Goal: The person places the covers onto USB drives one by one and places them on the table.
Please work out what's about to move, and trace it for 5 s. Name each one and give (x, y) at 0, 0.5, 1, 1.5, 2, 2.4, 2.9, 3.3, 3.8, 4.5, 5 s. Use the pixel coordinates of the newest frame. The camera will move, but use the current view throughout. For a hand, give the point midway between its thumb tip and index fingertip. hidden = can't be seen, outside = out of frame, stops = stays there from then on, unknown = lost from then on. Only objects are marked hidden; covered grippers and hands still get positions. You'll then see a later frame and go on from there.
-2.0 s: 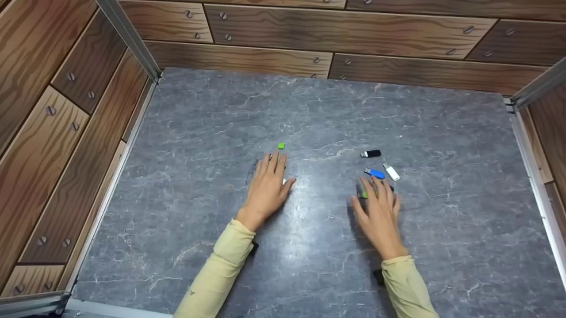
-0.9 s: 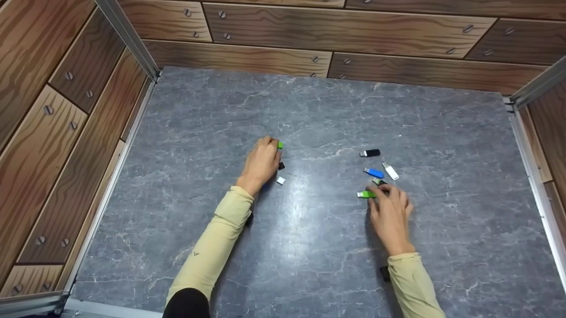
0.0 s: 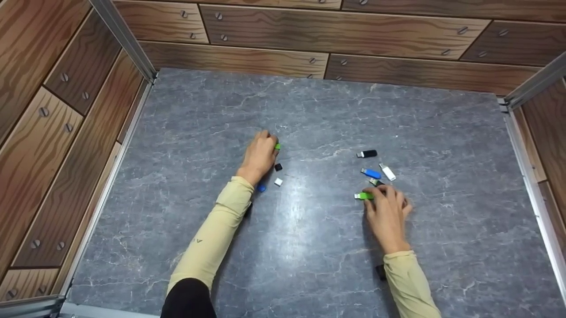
green USB cap: (278, 147) (278, 147) (277, 146) (279, 144) (279, 145) (282, 148) (287, 153) (292, 162) (300, 175) (311, 184) (313, 187)
green USB drive: (363, 196) (364, 196) (364, 196) (365, 196) (364, 196) (361, 195) (350, 189) (338, 183) (330, 184) (324, 186) (323, 188)
left hand: (285, 152) (285, 152) (285, 150) (287, 148) (288, 148) (290, 151) (295, 156) (300, 166) (307, 177) (318, 186) (320, 189)
right hand: (371, 200) (371, 200) (371, 201) (371, 201) (371, 201) (368, 200) (357, 192) (348, 188) (343, 188) (340, 188) (336, 189)

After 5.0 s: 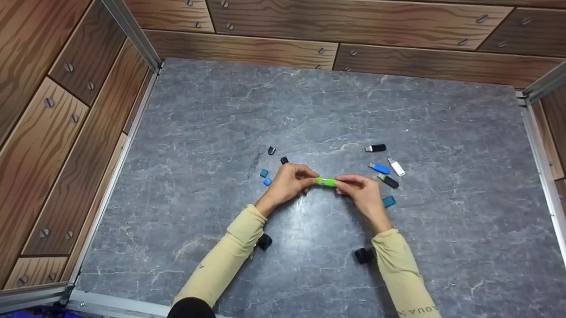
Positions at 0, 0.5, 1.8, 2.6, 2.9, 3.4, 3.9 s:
green USB cap: (319, 181) (320, 182) (320, 183) (316, 197) stops
green USB drive: (329, 183) (328, 184) (329, 185) (325, 198) stops
left hand: (326, 183) (327, 185) (328, 187) (322, 201) stops
right hand: (342, 184) (342, 185) (340, 189) (334, 202) stops

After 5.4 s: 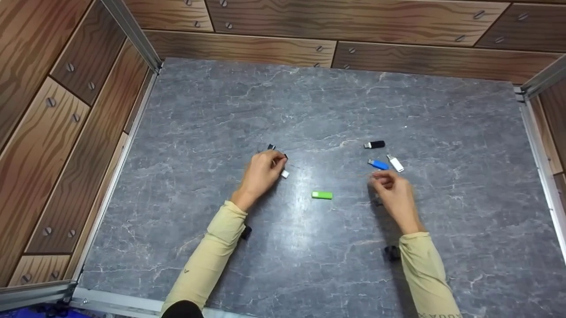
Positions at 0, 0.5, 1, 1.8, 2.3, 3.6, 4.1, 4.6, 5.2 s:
rounded dark gray USB cap: (272, 147) (272, 147) (272, 147) (271, 147) (271, 147) (280, 153) (286, 158) (294, 164) (304, 172)
dark gray USB drive: (387, 177) (387, 177) (388, 177) (388, 177) (387, 176) (370, 174) (360, 172) (347, 174) (334, 175)
left hand: (295, 164) (284, 159) (278, 155) (278, 155) (278, 153) (287, 160) (294, 165) (302, 169) (311, 177)
right hand: (378, 181) (390, 179) (397, 182) (395, 183) (396, 183) (380, 180) (370, 178) (358, 180) (347, 180)

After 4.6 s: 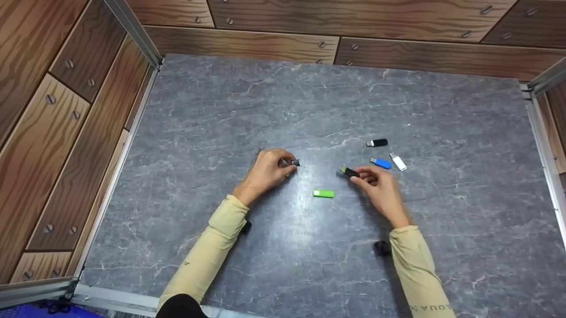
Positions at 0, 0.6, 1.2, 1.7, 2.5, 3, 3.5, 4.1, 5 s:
rounded dark gray USB cap: (295, 163) (305, 170) (310, 174) (315, 175) (318, 177) (319, 177) (319, 176) (318, 179) (317, 182)
dark gray USB drive: (349, 172) (335, 173) (330, 174) (328, 176) (329, 177) (327, 177) (327, 177) (327, 179) (325, 182)
left hand: (303, 168) (312, 175) (316, 178) (321, 180) (325, 181) (326, 180) (327, 180) (324, 184) (323, 186)
right hand: (360, 178) (349, 179) (345, 180) (343, 180) (341, 182) (340, 181) (339, 181) (338, 183) (337, 186)

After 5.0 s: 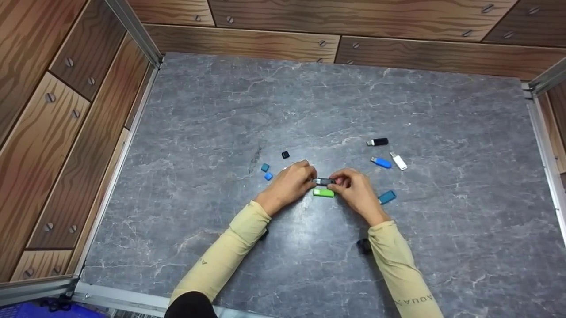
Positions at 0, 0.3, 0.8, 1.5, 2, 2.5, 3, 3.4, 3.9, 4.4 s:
left hand: (323, 185) (323, 183) (317, 175) (288, 166) (274, 168) stops
right hand: (337, 186) (336, 185) (339, 181) (341, 179) (343, 179) (344, 179) (345, 180) (346, 181) (353, 183) (371, 185)

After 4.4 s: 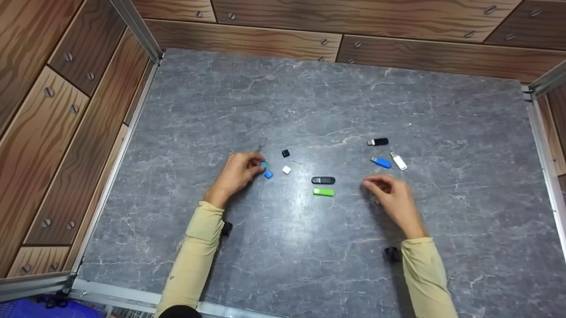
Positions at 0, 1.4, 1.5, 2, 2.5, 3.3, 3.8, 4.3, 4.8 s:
teal USB cap: (263, 164) (264, 166) (264, 166) (264, 167) (264, 166) (270, 168) (285, 173) (304, 182) (312, 189)
teal USB drive: hidden (385, 198) (384, 198) (384, 194) (384, 192) (371, 193) (352, 193) (336, 190) (329, 192)
left hand: (274, 169) (275, 171) (275, 171) (275, 172) (274, 170) (280, 173) (293, 178) (312, 186) (319, 193)
right hand: (371, 185) (394, 199) (395, 199) (395, 199) (395, 197) (383, 197) (365, 197) (350, 196) (343, 198)

